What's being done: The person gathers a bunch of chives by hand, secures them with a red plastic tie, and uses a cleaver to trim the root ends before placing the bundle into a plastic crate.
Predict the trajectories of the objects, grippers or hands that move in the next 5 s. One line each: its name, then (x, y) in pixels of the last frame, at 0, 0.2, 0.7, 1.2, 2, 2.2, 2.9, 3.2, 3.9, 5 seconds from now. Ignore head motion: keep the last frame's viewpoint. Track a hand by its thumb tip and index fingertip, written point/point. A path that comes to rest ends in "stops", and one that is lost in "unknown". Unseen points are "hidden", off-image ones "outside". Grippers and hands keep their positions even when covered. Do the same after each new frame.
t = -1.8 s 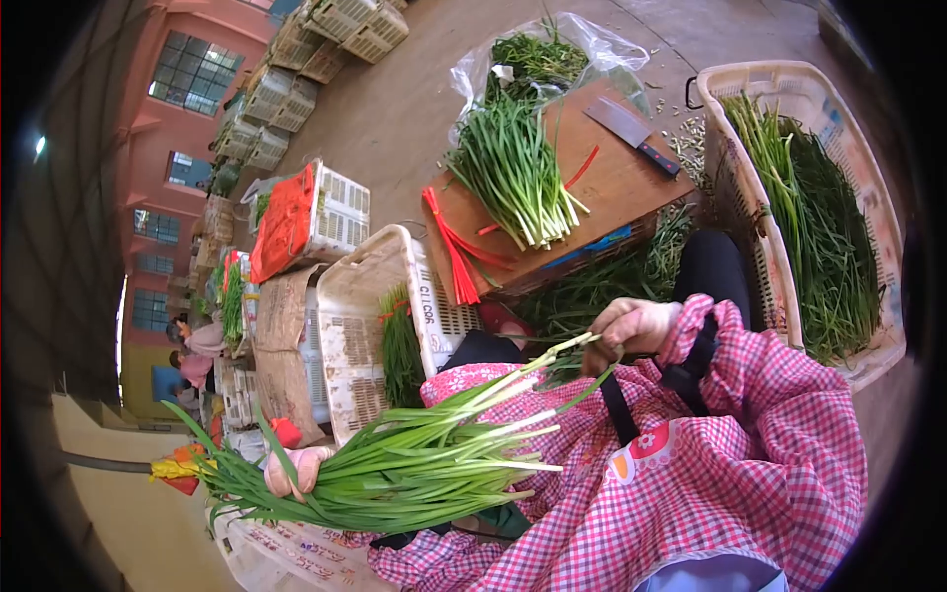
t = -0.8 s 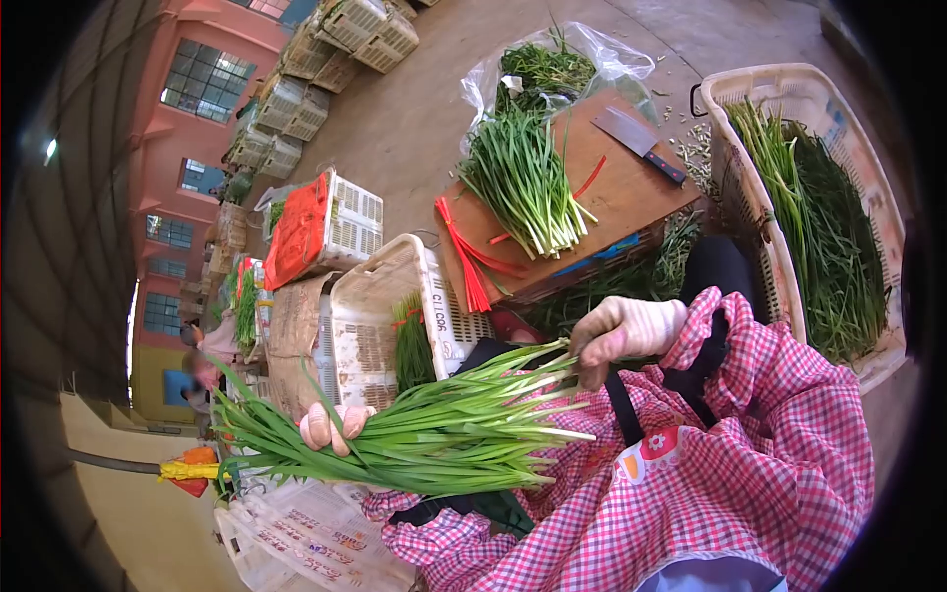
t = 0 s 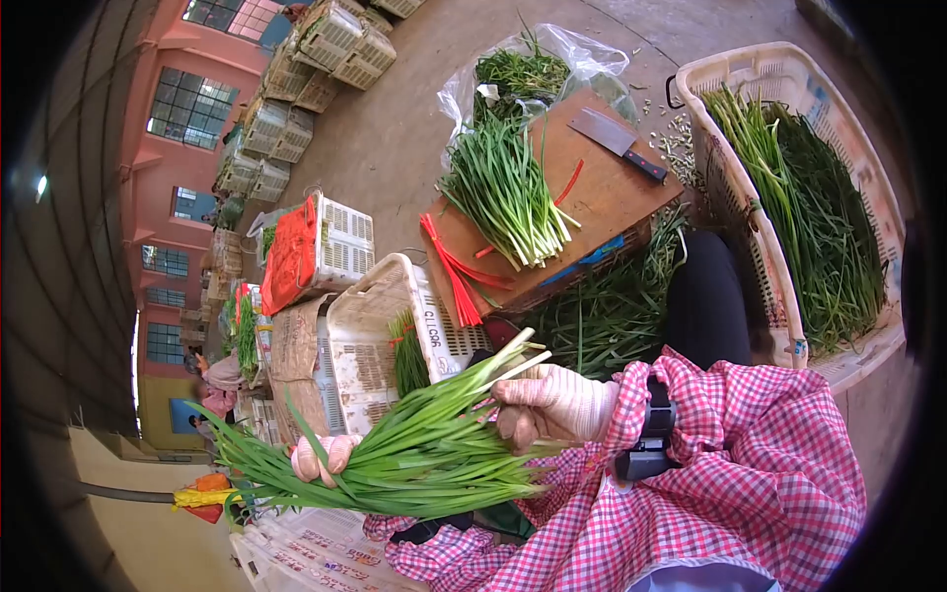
bunch of green chives: (388, 456) (390, 470) (387, 489) (401, 500) (389, 459) (379, 445) (426, 257) (446, 223) (428, 379) (414, 408)
left hand: (290, 465)/(305, 476) (287, 473)/(302, 486) (280, 508)/(285, 512) (287, 513)/(296, 520) (277, 472)/(283, 471) (275, 472)/(278, 458) (468, 267)/(444, 240) (477, 279)/(452, 247) (335, 356)/(343, 341) (320, 411)/(326, 396)
right hand: (503, 392)/(482, 393) (548, 426)/(544, 435) (586, 387)/(568, 370) (514, 390)/(487, 403) (636, 383)/(626, 383) (675, 333)/(657, 300) (494, 364)/(491, 248) (486, 316)/(461, 282) (556, 348)/(545, 329) (567, 398)/(559, 377)

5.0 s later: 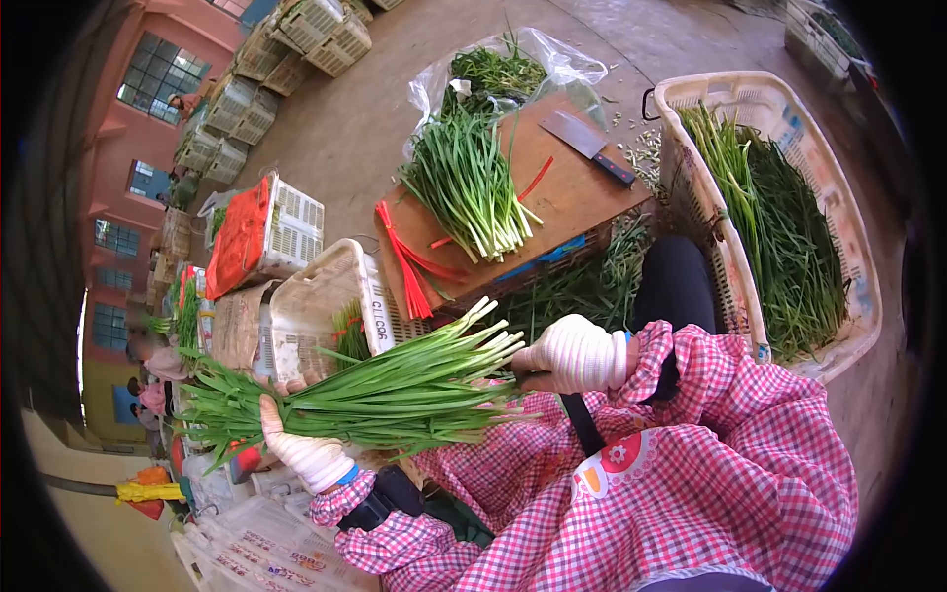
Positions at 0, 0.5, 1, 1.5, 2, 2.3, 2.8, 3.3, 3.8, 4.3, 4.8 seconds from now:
bunch of green chives: (363, 400) (354, 407) (362, 406) (369, 399) (369, 396) (368, 391) (381, 391) (374, 387) (382, 384) (366, 389) (348, 384)
left hand: (261, 398)/(267, 381) (262, 420)/(269, 402) (265, 430)/(277, 418) (274, 439)/(285, 429) (294, 450)/(300, 440) (294, 452)/(302, 440) (300, 452)/(310, 437) (299, 449)/(310, 434) (298, 441)/(308, 426) (281, 437)/(277, 428) (272, 441)/(281, 423)
right hand: (532, 391)/(522, 369) (527, 387)/(516, 354) (593, 357)/(600, 346) (486, 370)/(473, 342) (596, 402)/(580, 415) (534, 374)/(511, 350) (464, 359)/(452, 326) (567, 382)/(559, 378) (460, 359)/(444, 330) (593, 332)/(594, 333) (519, 404)/(501, 373)

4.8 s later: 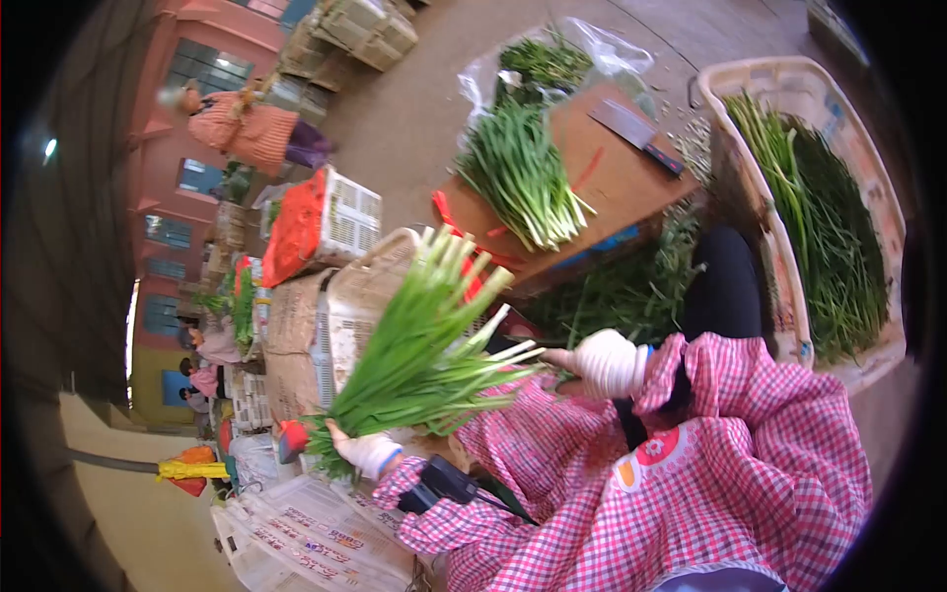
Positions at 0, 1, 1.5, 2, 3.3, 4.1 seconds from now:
bunch of green chives: (402, 367) (419, 361) (398, 355) (397, 348) (433, 357) (461, 367)
left hand: (323, 420)/(333, 403) (330, 403)/(341, 387) (311, 396)/(323, 381) (299, 399)/(312, 376) (344, 395)/(347, 365) (366, 397)/(380, 377)
right hand: (566, 391)/(550, 359) (550, 362)/(542, 359) (675, 362)/(668, 357) (554, 373)/(537, 356) (526, 327)/(512, 340) (562, 335)/(564, 312)

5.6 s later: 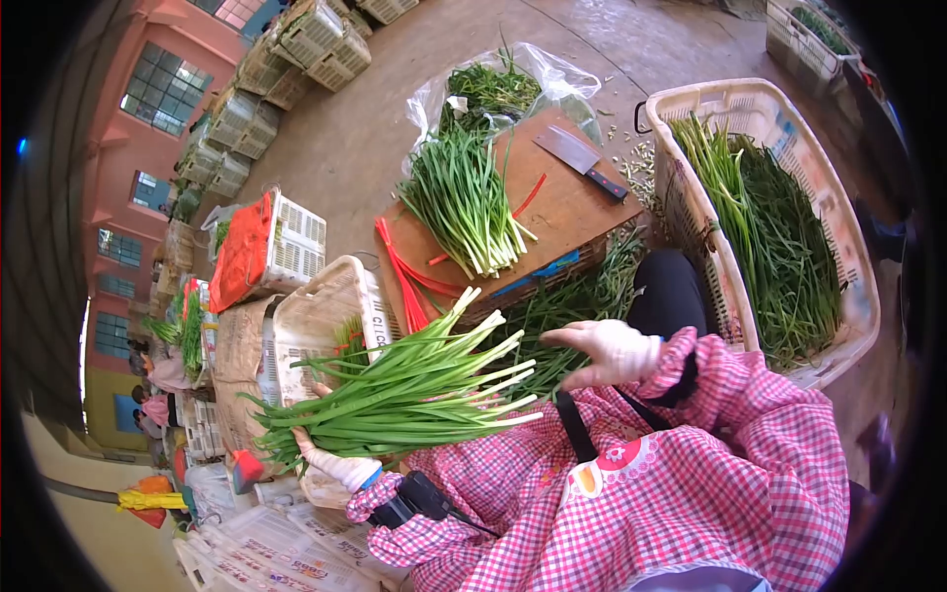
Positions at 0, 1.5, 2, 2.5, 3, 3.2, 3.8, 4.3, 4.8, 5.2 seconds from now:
bunch of green chives: (388, 403) (350, 421) (353, 422) (369, 426) (369, 425) (373, 419) (363, 429) (369, 430) (361, 431) (355, 435)
left hand: (292, 423)/(299, 395) (268, 432)/(261, 405) (279, 446)/(267, 422) (309, 423)/(288, 413) (293, 441)/(279, 421) (290, 438)/(279, 409) (277, 446)/(268, 429) (283, 450)/(273, 416) (271, 462)/(256, 423) (271, 462)/(248, 428)
right hand: (569, 388)/(549, 341) (461, 392)/(451, 368) (577, 402)/(566, 387) (472, 348)/(465, 361) (553, 425)/(555, 425) (582, 399)/(583, 390) (506, 372)/(491, 339) (498, 382)/(501, 393) (623, 367)/(621, 374) (526, 370)/(506, 343)

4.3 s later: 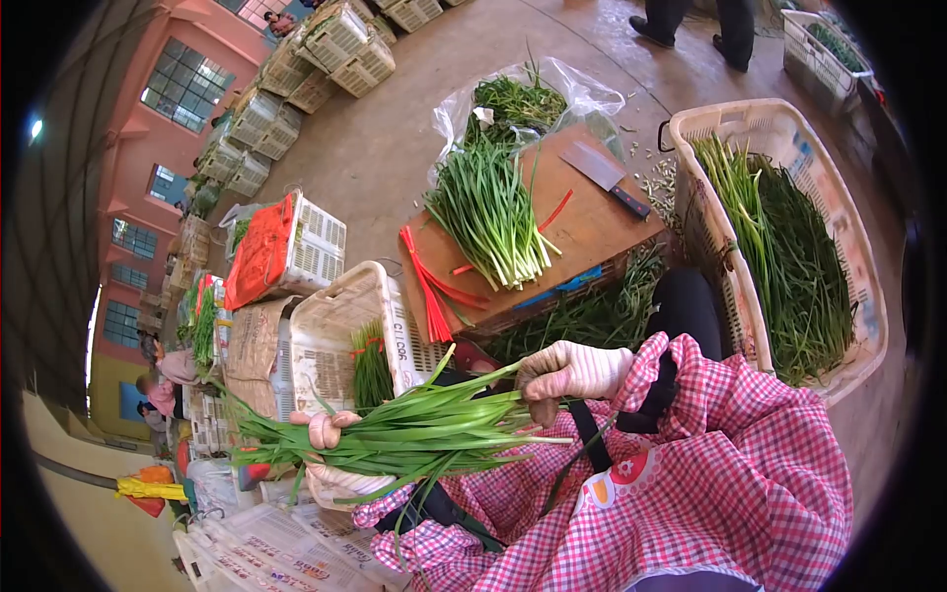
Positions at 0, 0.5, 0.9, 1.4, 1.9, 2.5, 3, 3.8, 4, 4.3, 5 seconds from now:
bunch of green chives: (391, 435) (382, 435) (377, 440) (380, 455) (368, 469) (401, 492) (412, 473) (378, 426) (368, 380) (518, 247) (625, 255)
left hand: (303, 451)/(294, 417) (289, 462)/(276, 422) (290, 463)/(268, 428) (294, 477)/(268, 440) (285, 500)/(254, 461) (270, 501)/(259, 486) (281, 493)/(281, 478) (268, 417)/(255, 375) (318, 335)/(331, 324) (562, 279)/(536, 240) (490, 313)/(515, 299)
right hand: (526, 391)/(528, 402) (645, 381)/(642, 387) (553, 381)/(536, 354) (518, 400)/(511, 397) (638, 358)/(628, 340) (496, 423)/(465, 389) (503, 381)/(493, 370) (585, 464)/(544, 348) (521, 469)/(501, 343) (517, 400)/(553, 271) (636, 212)/(599, 209)

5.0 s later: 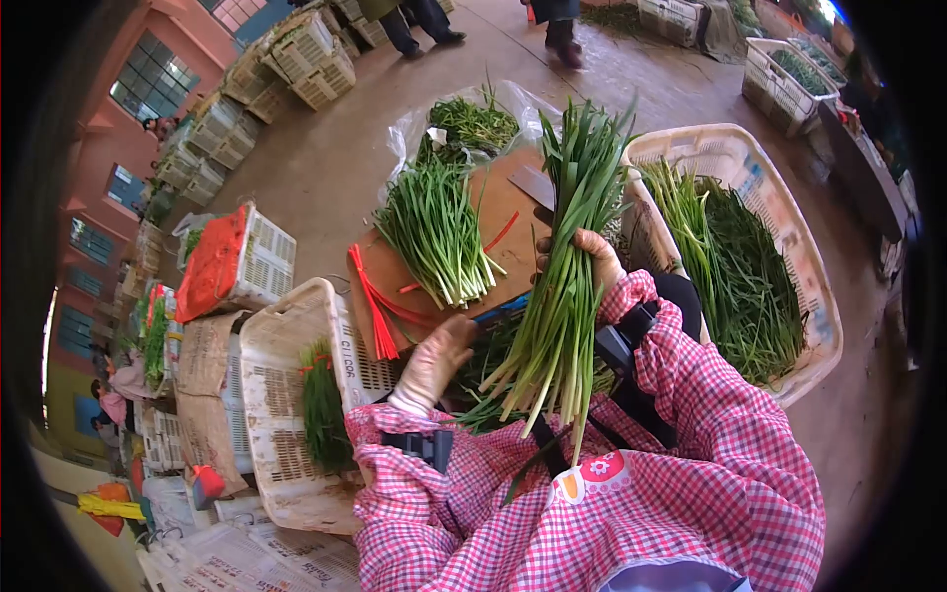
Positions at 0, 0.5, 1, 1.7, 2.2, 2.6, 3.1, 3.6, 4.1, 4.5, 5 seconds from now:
bunch of green chives: (570, 274) (509, 253) (512, 268) (510, 255) (518, 258) stops
left hand: (438, 330)/(462, 316) (482, 313)/(518, 307) (487, 314)/(531, 302) (509, 321)/(542, 313) (514, 321)/(551, 318) (523, 326)/(543, 320) (526, 328)/(549, 323) (535, 329)/(551, 326) (525, 320)/(556, 317) (526, 325)/(558, 321) (535, 330)/(556, 326)
right hand: (581, 233)/(546, 230) (520, 230)/(510, 247) (563, 272)/(564, 269) (527, 343)/(545, 341) (531, 353)/(545, 345) (536, 340)/(553, 334) (548, 340)/(568, 334) (539, 363)/(550, 353) (560, 381)/(571, 381) (566, 354)/(559, 363) (574, 335)/(573, 344)

